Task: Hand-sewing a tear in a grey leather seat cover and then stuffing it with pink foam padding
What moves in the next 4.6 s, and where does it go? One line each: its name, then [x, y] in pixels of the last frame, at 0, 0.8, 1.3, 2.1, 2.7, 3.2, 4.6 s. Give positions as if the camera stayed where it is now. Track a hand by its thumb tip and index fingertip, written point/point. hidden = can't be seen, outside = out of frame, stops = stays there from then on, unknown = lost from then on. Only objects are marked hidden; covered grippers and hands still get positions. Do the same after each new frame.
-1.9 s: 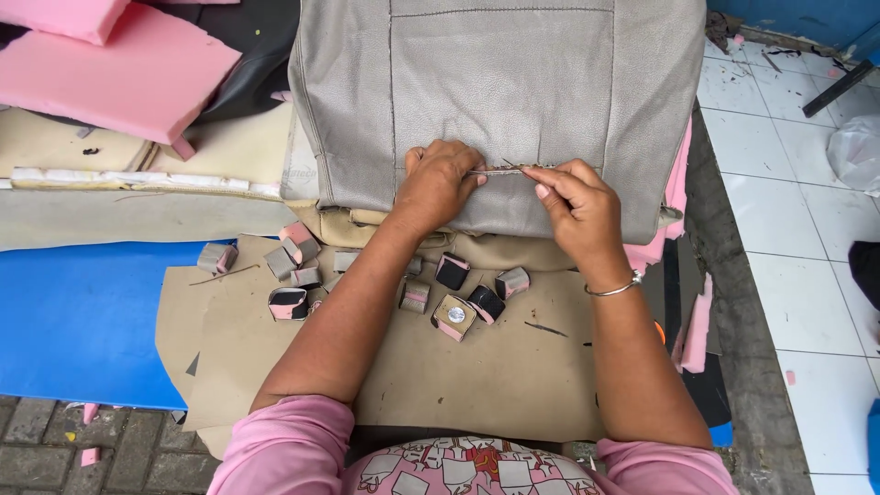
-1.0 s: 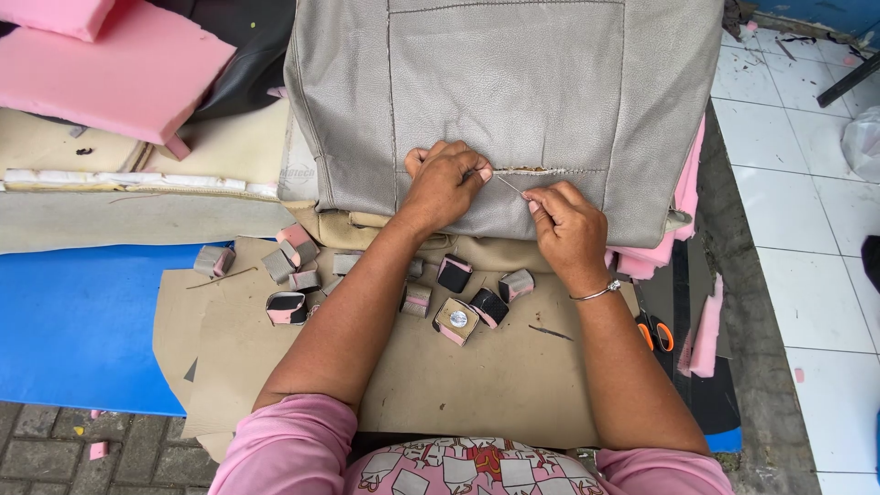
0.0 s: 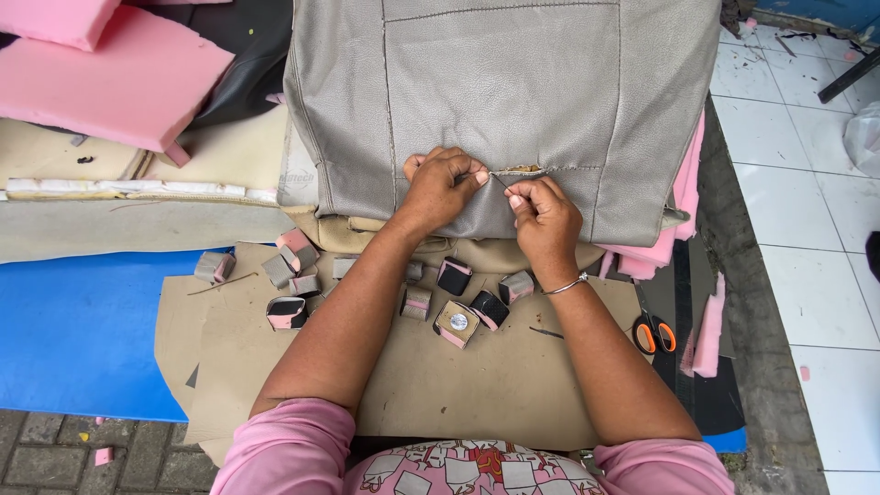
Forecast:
sewing needle with thread: [503, 184] [490, 160] [483, 136] [508, 118] [553, 75] [596, 95] [491, 184]
left hand: [487, 179]/[484, 177] [486, 179]/[484, 174] [486, 181]/[485, 178] [494, 188]/[484, 173] [489, 192]/[483, 186] [476, 187]/[478, 177] [469, 171]/[469, 175]
right hand: [517, 195]/[510, 193] [502, 172]/[507, 161] [484, 140]/[479, 143] [504, 136]/[505, 132] [545, 86]/[548, 86] [591, 95]/[600, 104] [507, 196]/[507, 196]

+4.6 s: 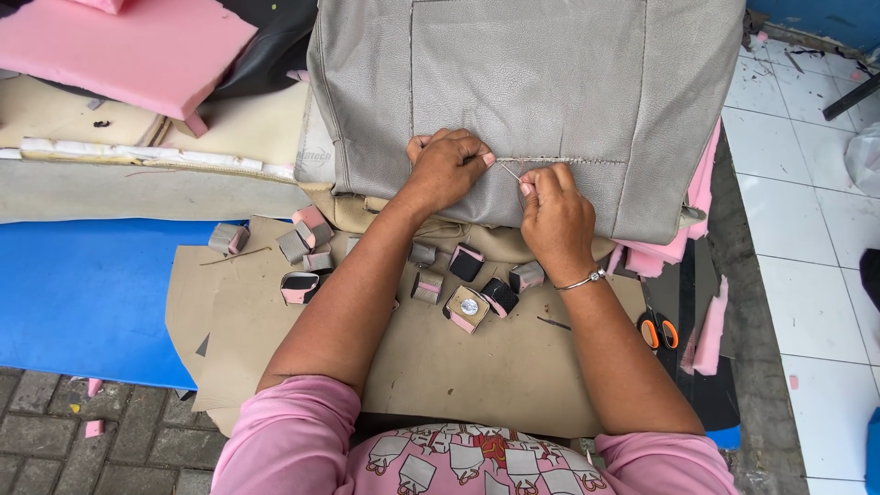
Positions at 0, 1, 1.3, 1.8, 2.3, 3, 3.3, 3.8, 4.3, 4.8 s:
sewing needle with thread: [512, 173] [502, 157] [495, 145] [505, 147] [516, 109] [576, 66] [580, 66] [577, 76] [548, 96] [602, 102]
left hand: [490, 159]/[489, 163] [492, 164]/[493, 159] [494, 164]/[495, 155] [498, 163]/[497, 154] [496, 164]/[497, 155] [496, 159]/[497, 154] [496, 160]/[495, 155] [518, 158]/[516, 119] [527, 145]/[527, 139] [518, 154]/[518, 148]
right hand: [526, 185]/[527, 186] [513, 168]/[521, 156] [504, 162]/[514, 158] [514, 159]/[521, 148] [521, 97]/[521, 99] [574, 63]/[573, 70] [581, 63]/[579, 68] [582, 75]/[577, 83] [562, 100]/[544, 100] [579, 115]/[566, 123]

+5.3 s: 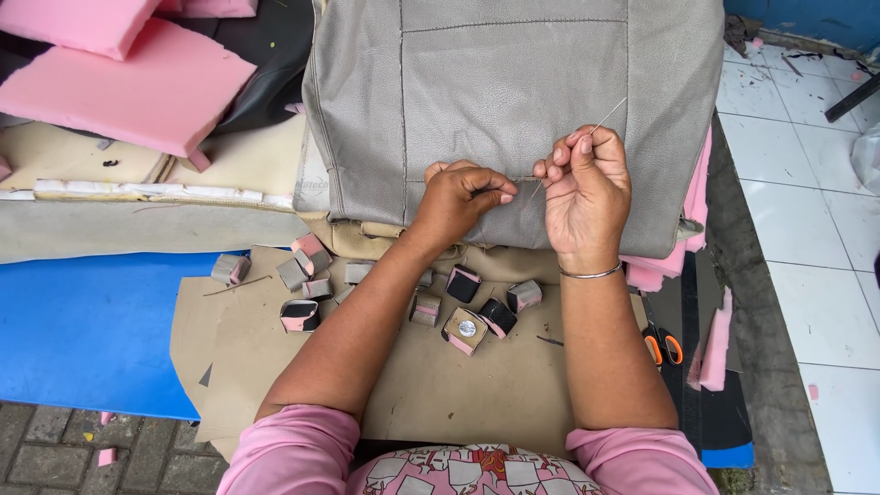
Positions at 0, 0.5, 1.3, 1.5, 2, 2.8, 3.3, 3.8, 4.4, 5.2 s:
sewing needle with thread: [609, 114] [626, 117] [696, 119] [550, 165] [494, 183] [491, 183] [488, 176] [478, 168] [477, 167] [475, 152]
left hand: [512, 196]/[511, 190] [509, 198]/[508, 194] [470, 187]/[469, 187] [472, 187]/[470, 182] [473, 179]/[473, 181] [473, 175]/[475, 175] [474, 174]/[476, 172] [480, 176]/[481, 171] stops
right hand: [587, 132]/[575, 141] [603, 131]/[590, 140] [686, 129]/[687, 132] [562, 169]/[554, 167] [514, 190]/[516, 191] [505, 193]/[508, 198] [504, 186]/[502, 188] [491, 178]/[491, 178] [490, 189]/[493, 190] [477, 164]/[483, 162]

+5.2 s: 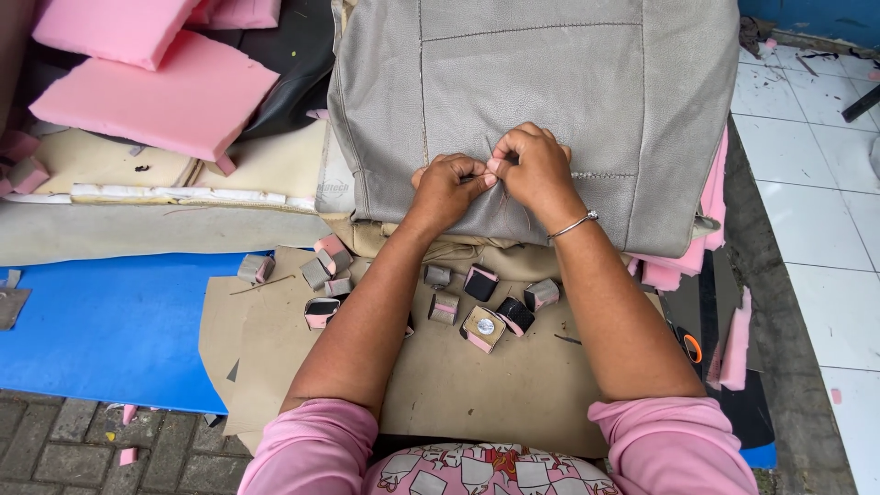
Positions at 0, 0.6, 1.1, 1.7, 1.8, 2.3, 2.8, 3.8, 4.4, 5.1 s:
sewing needle with thread: [490, 153] [520, 121] [544, 119] [618, 129] [644, 135] [706, 145] [497, 191] [481, 174] [478, 170] [478, 166]
left hand: [493, 179]/[493, 175] [495, 176]/[494, 171] [490, 187]/[490, 179] [479, 193]/[479, 179] [477, 190]/[475, 180] [475, 183]/[474, 180] stops
right hand: [492, 165]/[498, 162] [514, 129]/[515, 134] [541, 120]/[545, 126] [611, 142]/[621, 148] [640, 141]/[652, 149] [703, 145]/[723, 154] [515, 204]/[513, 200] [497, 190]/[498, 188] [491, 174]/[495, 165] [477, 178]/[481, 173]

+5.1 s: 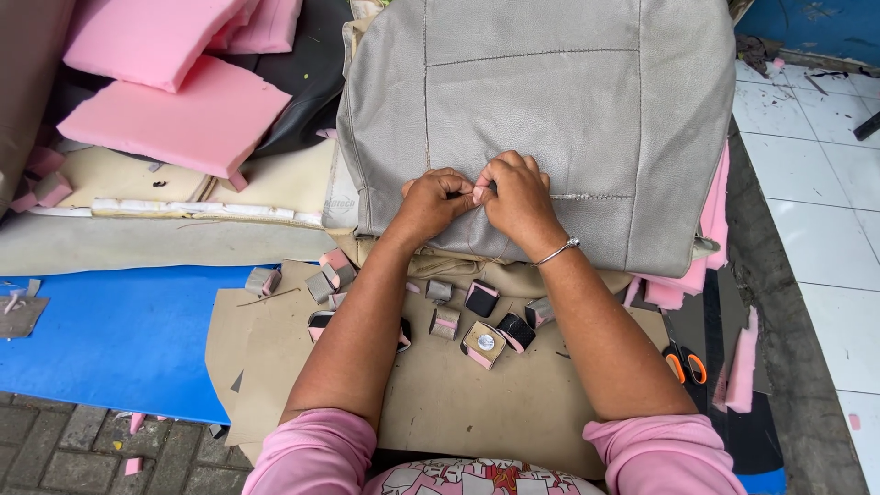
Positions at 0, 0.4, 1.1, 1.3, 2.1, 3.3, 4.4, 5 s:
sewing needle with thread: [480, 184] [485, 160] [482, 150] [513, 114] [588, 165] [503, 198] [483, 197] [477, 194]
right hand: [479, 196]/[482, 191] [487, 161]/[490, 164] [483, 147]/[485, 148] [513, 116]/[517, 119] [589, 165]/[574, 147] [522, 212]/[509, 199] [500, 206]/[496, 205] [492, 202]/[490, 199]

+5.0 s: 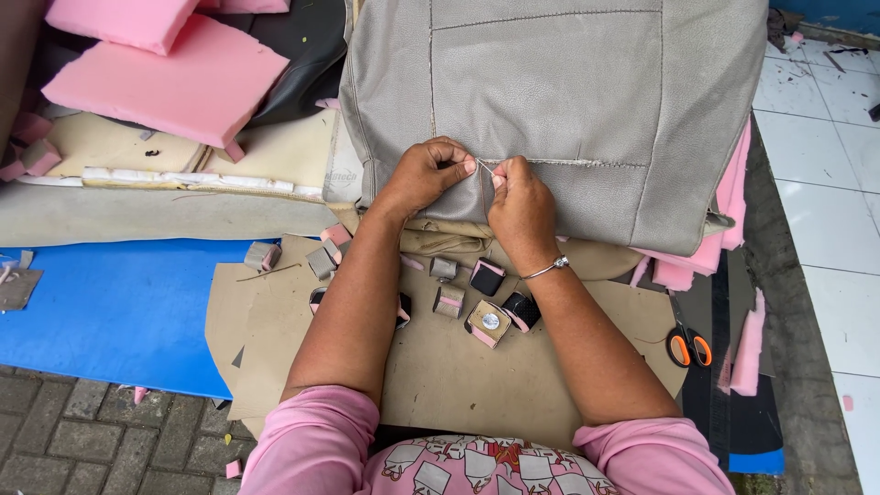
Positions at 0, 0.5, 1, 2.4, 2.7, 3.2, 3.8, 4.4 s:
sewing needle with thread: [485, 168] [476, 160] [490, 173] [479, 110] [507, 63] [582, 88] [596, 151] [482, 185]
right hand: [501, 176]/[499, 173] [489, 171]/[488, 168] [511, 191]/[513, 192] [480, 123]/[475, 128] [499, 78]/[503, 87] [576, 106]/[586, 114] [598, 150]/[611, 153] [496, 196]/[495, 195]

